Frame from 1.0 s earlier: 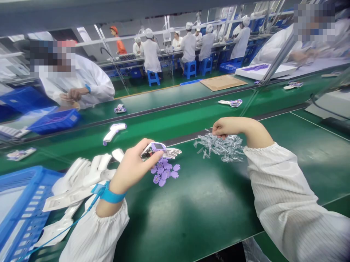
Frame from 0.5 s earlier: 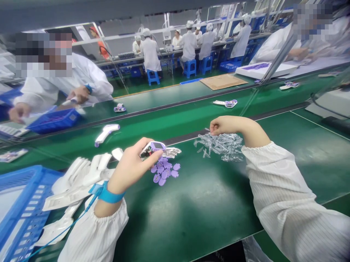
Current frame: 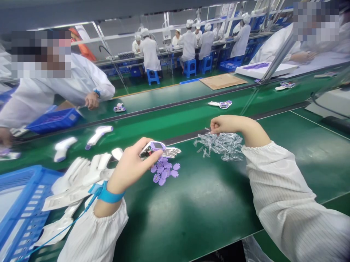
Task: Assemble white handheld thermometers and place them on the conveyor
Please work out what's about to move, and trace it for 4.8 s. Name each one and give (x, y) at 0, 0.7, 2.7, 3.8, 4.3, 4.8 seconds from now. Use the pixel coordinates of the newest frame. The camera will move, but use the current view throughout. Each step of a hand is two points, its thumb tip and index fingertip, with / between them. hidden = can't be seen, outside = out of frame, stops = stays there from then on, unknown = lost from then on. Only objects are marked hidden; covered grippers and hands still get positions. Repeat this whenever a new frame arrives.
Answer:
open thermometer body with purple display: (160, 149) (160, 150) (161, 150) (155, 164) (171, 197) (170, 195)
left hand: (162, 150)/(158, 148) (163, 151)/(158, 149) (163, 151)/(159, 149) (149, 163)/(149, 162) (165, 193)/(166, 194) (165, 191)/(167, 195)
right hand: (211, 133)/(215, 132) (215, 136)/(214, 133) (214, 134)/(215, 134) (214, 124)/(220, 127) unknown

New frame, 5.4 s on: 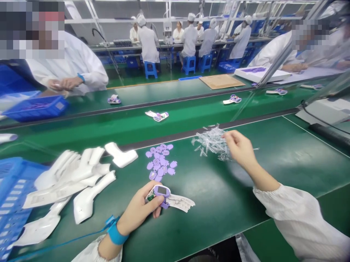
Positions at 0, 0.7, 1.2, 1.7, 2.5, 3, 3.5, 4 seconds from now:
open thermometer body with purple display: (168, 197) (167, 197) (161, 179) (159, 179) (165, 180) (171, 184) stops
white thermometer half shell: (121, 156) (124, 154) (125, 141) (156, 187) (161, 185) (168, 188) stops
left hand: (166, 194)/(165, 196) (160, 194)/(162, 190) (146, 172)/(154, 178) (144, 178)/(162, 175) (160, 194)/(160, 176) (175, 199)/(173, 176) (175, 197)/(174, 175) (175, 198)/(169, 173)
right hand: (225, 136)/(221, 140) (119, 147)/(113, 153) (143, 146)/(138, 135) (174, 183)/(165, 174) (175, 183)/(168, 177) (179, 188)/(173, 176) (180, 189)/(176, 180) (177, 189)/(172, 177)

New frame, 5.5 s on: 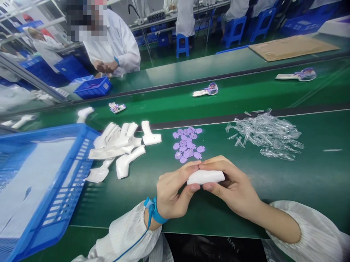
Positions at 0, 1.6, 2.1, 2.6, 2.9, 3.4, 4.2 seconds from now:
open thermometer body with purple display: (206, 175) (199, 151) (171, 130) (191, 135) (191, 139) (193, 143) (195, 130)
white thermometer half shell: (206, 179) (194, 151) (167, 129) (188, 137) (188, 141) (191, 145) (194, 131)
purple battery cap: hidden hidden (202, 131) (210, 123) (200, 133) (203, 141) hidden
left hand: (199, 186)/(203, 167) (204, 144)/(210, 133) (186, 127)/(182, 125) (201, 140)/(195, 129) (205, 147)/(204, 135) (199, 148)/(202, 144) (189, 133)/(195, 127)
right hand: (203, 184)/(200, 170) (218, 176)/(193, 140) (203, 133)/(201, 132) (212, 118)/(207, 121) (199, 131)/(195, 131) (195, 141)/(189, 141) (195, 132)/(190, 130)

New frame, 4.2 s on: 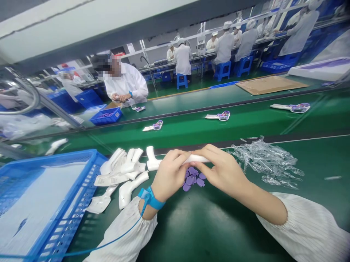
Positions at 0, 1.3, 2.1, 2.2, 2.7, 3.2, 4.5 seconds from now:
open thermometer body with purple display: (194, 158) (205, 171) (200, 164) (199, 162) (216, 110) (185, 116) (185, 116)
white thermometer half shell: (194, 159) (207, 170) (201, 162) (199, 160) (216, 113) (185, 116) (185, 116)
purple battery cap: hidden (238, 193) (232, 189) (227, 186) hidden hidden hidden
open thermometer body with purple display: (219, 116) (219, 116) (219, 116) (219, 116) (219, 116) (172, 118) (200, 167)
left hand: (189, 161)/(194, 155) (186, 168)/(192, 163) (182, 163)/(186, 155) (181, 162)/(187, 157) (179, 158)/(186, 158) (192, 179)/(198, 183) (196, 165)/(196, 161)
right hand: (194, 160)/(190, 158) (199, 166)/(200, 180) (204, 172)/(208, 185) (202, 170)/(214, 185) (214, 121)/(217, 114) (171, 126)/(171, 120) (212, 159)/(209, 155)

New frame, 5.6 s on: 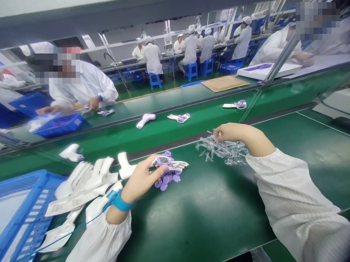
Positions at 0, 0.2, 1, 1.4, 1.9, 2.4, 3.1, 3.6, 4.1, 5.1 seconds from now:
open thermometer body with purple display: (168, 164) (169, 166) (195, 198) (195, 196) (195, 195) (176, 200) (149, 190) (149, 189) (133, 195) (145, 186)
white thermometer half shell: (125, 167) (125, 167) (125, 167) (125, 167) (125, 167) (125, 167) (125, 167) (125, 167) (125, 167) (168, 170)
clear protective film strip: (211, 132) (211, 133) (202, 141) (196, 138) (188, 133) (201, 133) (221, 133) hidden hidden hidden
left hand: (167, 164)/(167, 162) (170, 167)/(169, 166) (192, 194)/(192, 195) (193, 193)/(192, 195) (192, 191)/(192, 194) (179, 192)/(182, 192) (145, 185)/(151, 186) (145, 184)/(151, 186) (146, 184)/(151, 185) (140, 175)/(150, 180)
right hand: (218, 140)/(218, 141) (216, 139)/(219, 141) (246, 110)/(237, 142) (197, 140)/(205, 138) (195, 141)/(193, 136) (188, 139)/(189, 137) (223, 131)/(221, 134) (224, 130)/(216, 123) (139, 155)/(129, 154) (180, 167)/(176, 158)

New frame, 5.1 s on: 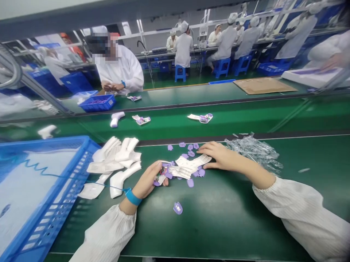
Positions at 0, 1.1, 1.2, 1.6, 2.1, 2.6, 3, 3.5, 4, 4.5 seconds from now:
open thermometer body with purple display: (172, 171) (187, 149) (186, 149) (195, 146) (194, 156) (194, 145) (197, 154) (179, 147) (186, 153) (191, 159)
white thermometer half shell: (192, 163) (189, 143) (187, 144) (194, 151) (195, 160) (190, 147) (200, 157) (177, 148) (186, 154) (190, 160)
purple battery cap: hidden hidden hidden hidden hidden hidden hidden (198, 157) (206, 153) (202, 152)
left hand: (164, 161)/(170, 168) (187, 138)/(188, 137) (187, 139)/(188, 137) (195, 157)/(190, 139) (201, 169)/(200, 153) (186, 152)/(188, 137) (193, 169)/(194, 152) (187, 151)/(181, 148) (194, 157)/(189, 152) (200, 166)/(194, 159)
right hand: (201, 163)/(197, 154) (200, 150)/(194, 135) (199, 150)/(195, 136) (200, 156)/(193, 147) (198, 160)/(193, 152) (194, 162)/(189, 140) (205, 160)/(196, 144) (198, 167)/(198, 166) (203, 152)/(204, 153) (203, 150)/(202, 146)

